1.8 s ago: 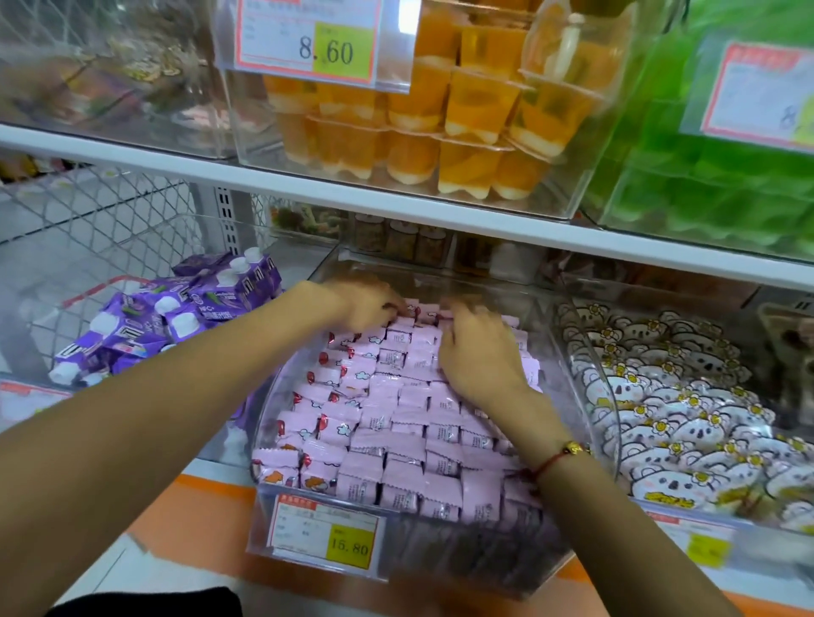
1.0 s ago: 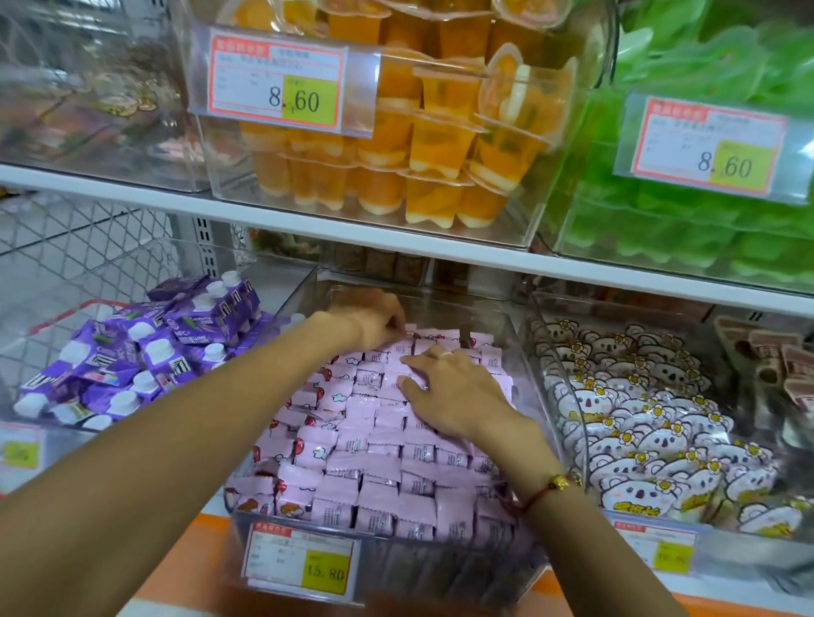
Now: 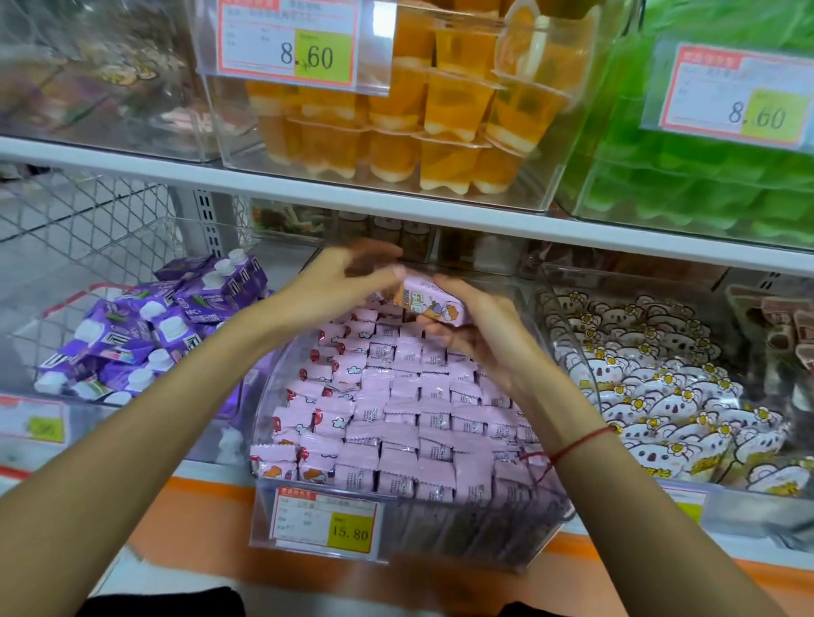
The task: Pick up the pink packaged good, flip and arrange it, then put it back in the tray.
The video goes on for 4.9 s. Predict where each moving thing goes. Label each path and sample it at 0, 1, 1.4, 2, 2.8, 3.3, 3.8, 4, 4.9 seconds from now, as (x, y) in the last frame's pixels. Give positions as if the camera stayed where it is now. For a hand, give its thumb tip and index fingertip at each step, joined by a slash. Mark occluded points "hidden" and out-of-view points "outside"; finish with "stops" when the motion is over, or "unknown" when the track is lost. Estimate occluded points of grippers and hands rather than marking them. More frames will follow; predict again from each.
pink snack packet: (427, 299) (443, 294) (413, 306) hidden hidden hidden hidden hidden hidden
pink snack packet: hidden hidden hidden hidden (432, 292) (422, 277) (447, 304) (453, 303) (450, 293)
left hand: (400, 267)/(408, 254) (386, 314)/(405, 304) (381, 307)/(410, 285) (414, 296)/(426, 294) (426, 251)/(430, 257) (375, 253)/(381, 253) (431, 301)/(430, 276) (426, 303)/(425, 297) (403, 314)/(407, 319)
right hand: (433, 279)/(425, 302) (450, 285)/(475, 273) (412, 311)/(410, 287) (445, 328)/(436, 314) (433, 347)/(427, 325) (436, 304)/(473, 264) (480, 270)/(473, 302) (532, 258)/(464, 308) (451, 295)/(447, 262)

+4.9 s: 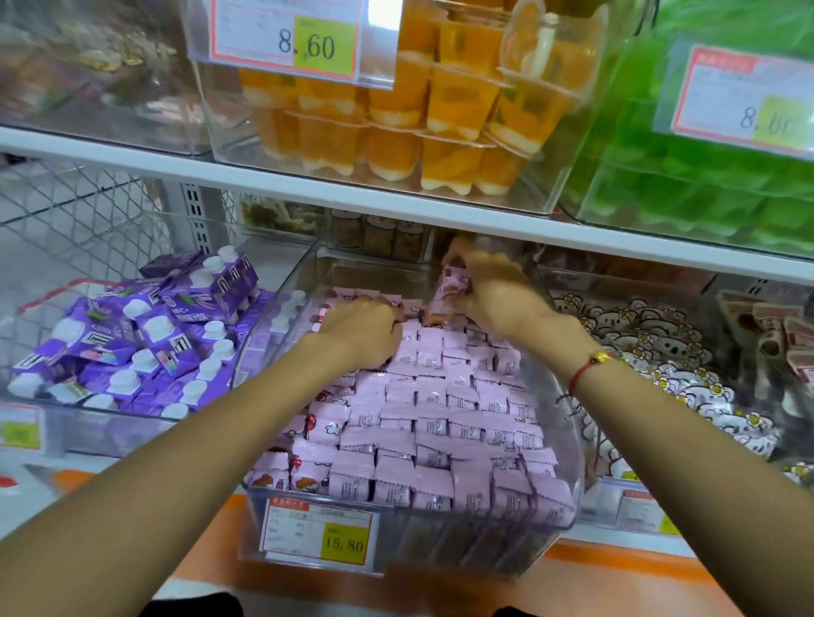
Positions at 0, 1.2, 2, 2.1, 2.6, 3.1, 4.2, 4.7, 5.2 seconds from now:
pink snack packet: hidden hidden (439, 276) (441, 283) (471, 310) (506, 293) hidden hidden hidden
left hand: (399, 315)/(402, 320) (459, 321)/(457, 319) (401, 234)/(405, 233) (393, 250)/(401, 252) (441, 298)/(443, 293) (421, 310)/(427, 297) (448, 330)/(466, 318) (462, 340)/(472, 332) (460, 344)/(470, 336)
right hand: (447, 297)/(444, 263) (450, 356)/(445, 341) (454, 336)/(469, 305) (445, 322)/(479, 277) (518, 268)/(481, 311) (523, 285)/(535, 285) (501, 297)/(482, 293) (468, 329)/(469, 324) (514, 263)/(511, 265)

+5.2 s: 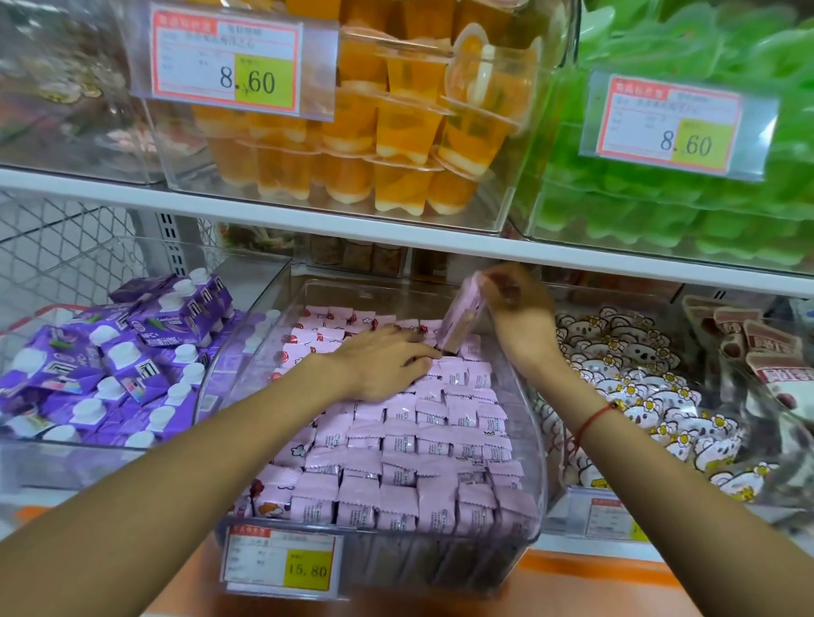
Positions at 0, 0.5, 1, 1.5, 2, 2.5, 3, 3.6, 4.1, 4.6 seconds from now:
pink snack packet: (462, 313) (451, 315) (432, 336) (489, 304) (463, 310) hidden hidden hidden hidden hidden
pink snack packet: hidden hidden hidden hidden hidden hidden hidden (483, 314) (465, 308) (459, 335)
left hand: (432, 358)/(443, 349) (441, 337)/(442, 302) (433, 320)/(439, 344) (424, 337)/(441, 325) (421, 340)/(435, 334) (422, 343)/(432, 328) (438, 341)/(453, 334) (431, 347)/(443, 342) (448, 311)/(440, 305) (465, 290)/(458, 342)
right hand: (481, 277)/(479, 279) (506, 291)/(492, 295) (438, 350)/(438, 299) (470, 316)/(479, 299) (453, 323)/(460, 279) (462, 325)/(445, 324) (458, 330)/(461, 331) (505, 274)/(503, 280) (523, 303)/(508, 309) (463, 345)/(453, 297)

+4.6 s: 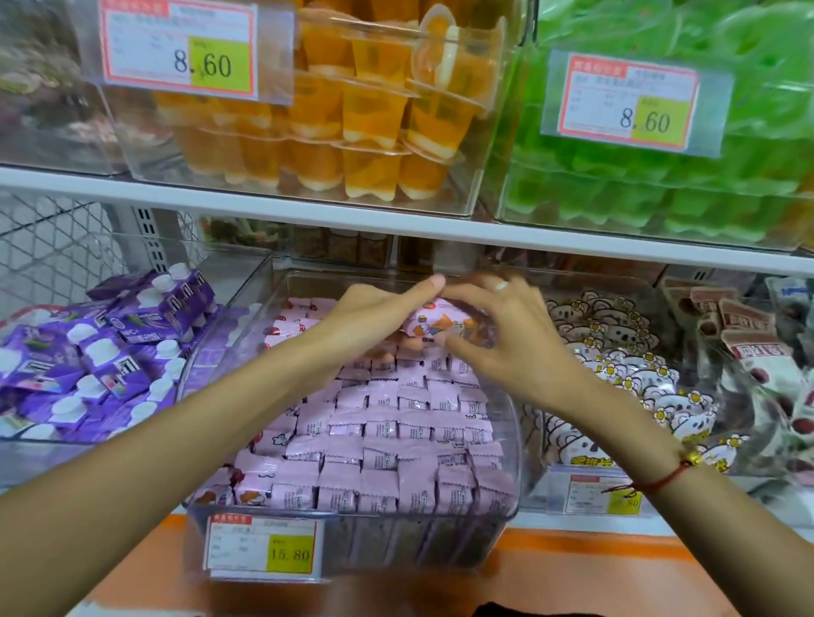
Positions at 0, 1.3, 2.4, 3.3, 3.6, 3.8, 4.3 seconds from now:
pink snack packet: hidden hidden hidden hidden (358, 286) (324, 315) (298, 345)
left hand: (441, 276)/(437, 327) (437, 327)/(460, 315) (230, 372)/(248, 341) (243, 380)/(247, 342) (242, 364)/(221, 314) (289, 388)/(276, 301) (218, 298)/(273, 342)
right hand: (442, 331)/(431, 283) (476, 322)/(473, 325) (345, 349)/(350, 333) (337, 316)/(342, 311) (390, 258)/(391, 244) (373, 268)/(365, 276) (298, 343)/(304, 309)

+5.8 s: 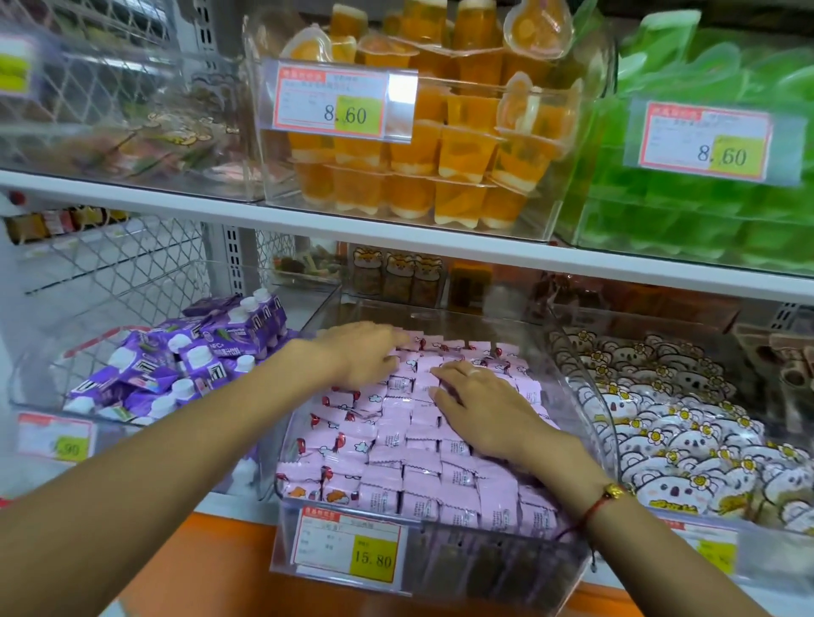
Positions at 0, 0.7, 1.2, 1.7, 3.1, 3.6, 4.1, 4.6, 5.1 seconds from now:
pink snack packet: hidden hidden (427, 323) (403, 361) hidden hidden hidden hidden hidden
pink snack packet: hidden hidden hidden hidden hidden hidden (402, 391) (398, 356) (417, 349)
left hand: (400, 356)/(419, 336) (394, 386)/(386, 370) (368, 364)/(380, 282) (378, 323)/(384, 340) (330, 380)/(325, 337) (403, 386)/(414, 382) (410, 384)/(413, 385) (400, 308)/(406, 307) (365, 301)/(382, 296)
right hand: (429, 385)/(427, 362) (392, 378)/(405, 374) (476, 287)/(468, 293) (437, 314)/(441, 297) (406, 377)/(393, 360) (421, 404)/(417, 381) (423, 403)/(420, 389) (415, 397)/(418, 405) (400, 377)/(410, 337)

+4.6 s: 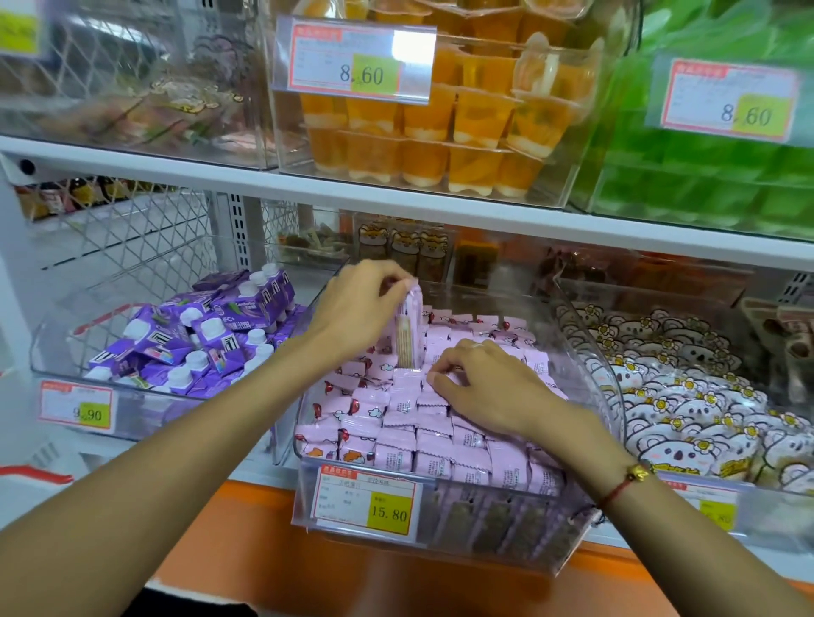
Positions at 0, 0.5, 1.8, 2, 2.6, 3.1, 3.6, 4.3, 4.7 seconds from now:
pink snack packet: (410, 327) (431, 317) (413, 294) (417, 311) (409, 358) hidden hidden hidden hidden
pink snack packet: hidden hidden hidden hidden hidden hidden (398, 333) (444, 335) (452, 318)
left hand: (411, 279)/(417, 279) (379, 270)/(395, 265) (412, 276)/(414, 249) (420, 299)/(419, 277) (412, 349)/(426, 344) (422, 367)/(423, 360) (392, 286)/(395, 288) (406, 343)/(441, 304) (440, 328)/(447, 323)
right hand: (426, 367)/(429, 375) (414, 344)/(424, 306) (426, 353)/(430, 325) (422, 374)/(419, 344) (424, 374)/(419, 357) (440, 372)/(431, 355) (440, 374)/(433, 360) (466, 320)/(462, 325) (499, 279)/(458, 308)

